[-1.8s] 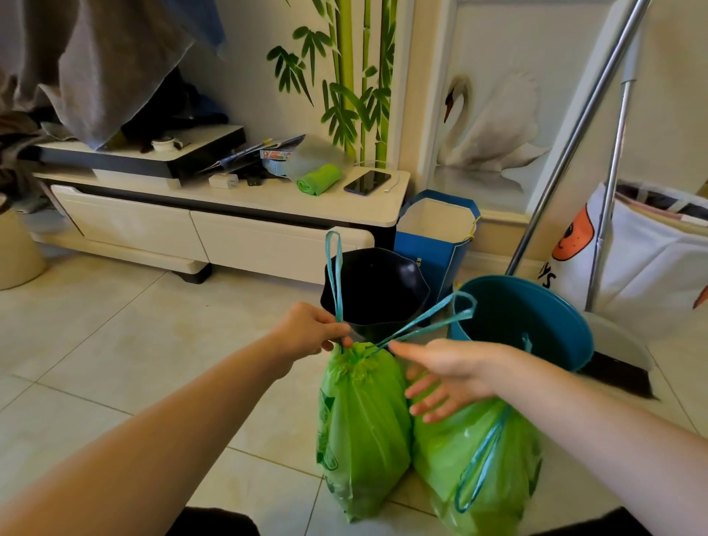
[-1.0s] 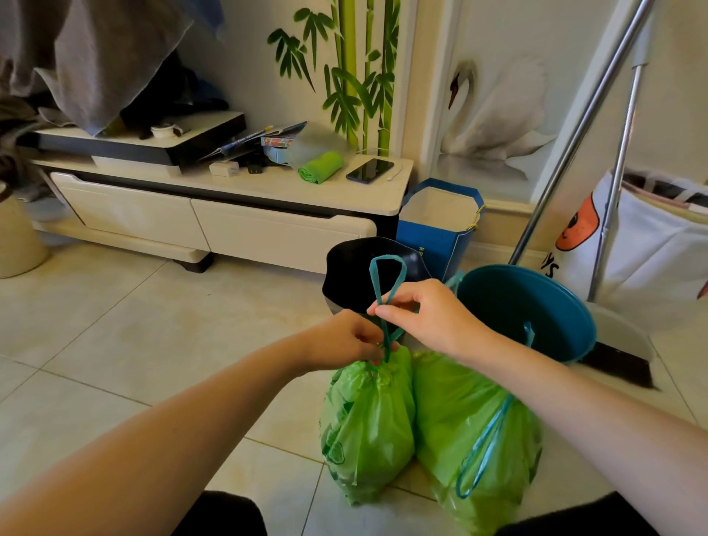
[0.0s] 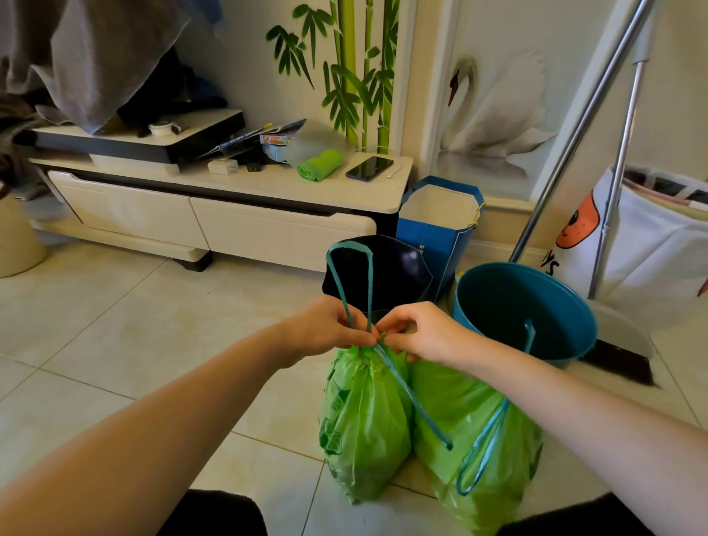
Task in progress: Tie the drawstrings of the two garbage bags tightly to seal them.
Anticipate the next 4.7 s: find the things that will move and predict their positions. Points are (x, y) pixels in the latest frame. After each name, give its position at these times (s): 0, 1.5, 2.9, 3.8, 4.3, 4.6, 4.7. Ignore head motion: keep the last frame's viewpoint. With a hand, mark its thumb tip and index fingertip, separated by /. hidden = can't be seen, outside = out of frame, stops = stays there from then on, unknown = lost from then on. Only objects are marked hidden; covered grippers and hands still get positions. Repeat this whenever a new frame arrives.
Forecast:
left hand: (372, 341)/(368, 342) (369, 333)/(362, 333) (364, 337)/(359, 338) (329, 339)/(320, 341) (292, 269)/(274, 272) (345, 247)/(352, 247) (362, 250)/(370, 248)
right hand: (382, 338)/(372, 333) (379, 324)/(379, 325) (404, 320)/(397, 315) (459, 295)/(447, 300) (454, 282)/(442, 284) (420, 265)/(405, 256) (413, 262)/(402, 250)

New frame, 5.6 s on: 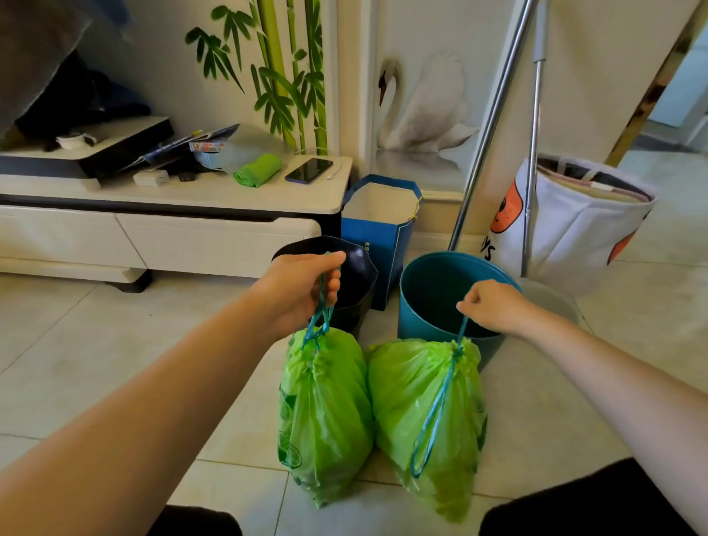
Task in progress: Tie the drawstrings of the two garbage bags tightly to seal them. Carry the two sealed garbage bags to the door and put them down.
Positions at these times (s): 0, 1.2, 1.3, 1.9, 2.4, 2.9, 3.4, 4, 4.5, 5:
green printed drawstring garbage bag: (325, 411) (329, 423) (329, 424) (333, 386) (342, 324) (363, 236) outside hidden hidden hidden
larger green drawstring garbage bag: (428, 418) (432, 428) (432, 432) (423, 383) (418, 342) (441, 273) outside hidden hidden hidden
left hand: (347, 256)/(347, 265) (354, 267)/(362, 279) (355, 266)/(361, 278) (355, 236)/(358, 247) (360, 244)/(360, 257) (362, 233)/(361, 250) outside unknown
right hand: (461, 305)/(480, 320) (460, 388)/(449, 390) (433, 378)/(433, 381) (390, 243)/(407, 257) (398, 264)/(407, 274) (514, 215)/(520, 220) unknown

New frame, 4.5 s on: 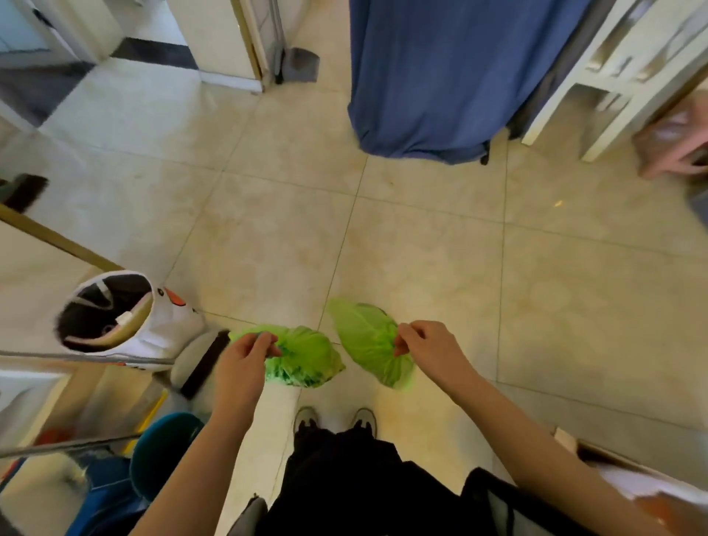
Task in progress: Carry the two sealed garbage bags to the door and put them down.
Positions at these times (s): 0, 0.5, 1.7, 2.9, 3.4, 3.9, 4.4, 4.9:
green printed drawstring garbage bag: (299, 356) (408, 238) outside outside outside outside outside outside
larger green drawstring garbage bag: (370, 341) (475, 245) outside outside outside outside outside outside
left hand: (266, 334)/(281, 343) (394, 210)/(408, 214) outside outside outside outside outside outside
right hand: (403, 323)/(393, 345) (539, 245)/(519, 250) outside outside outside outside outside outside

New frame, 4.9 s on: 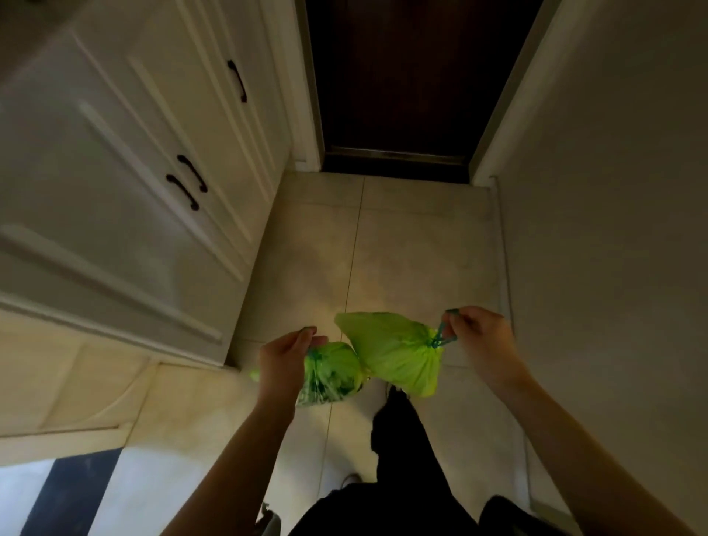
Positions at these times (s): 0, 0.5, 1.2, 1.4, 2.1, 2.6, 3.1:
green printed drawstring garbage bag: (329, 372) (358, 192) (353, 98) (348, 91) (329, 103) (324, 120) (319, 114)
larger green drawstring garbage bag: (393, 349) (411, 180) (385, 85) (377, 74) (352, 81) (349, 104) (339, 107)
left hand: (309, 333)/(319, 331) (336, 171)/(342, 170) (332, 86)/(336, 90) (332, 87)/(334, 90) (325, 105)/(322, 110) (312, 118)/(309, 124) (299, 104)/(300, 101)
right hand: (450, 316)/(441, 329) (439, 160)/(436, 165) (415, 64)/(415, 69) (403, 55)/(403, 60) (374, 66)/(374, 70) (359, 80)/(360, 83) (336, 74)/(336, 78)

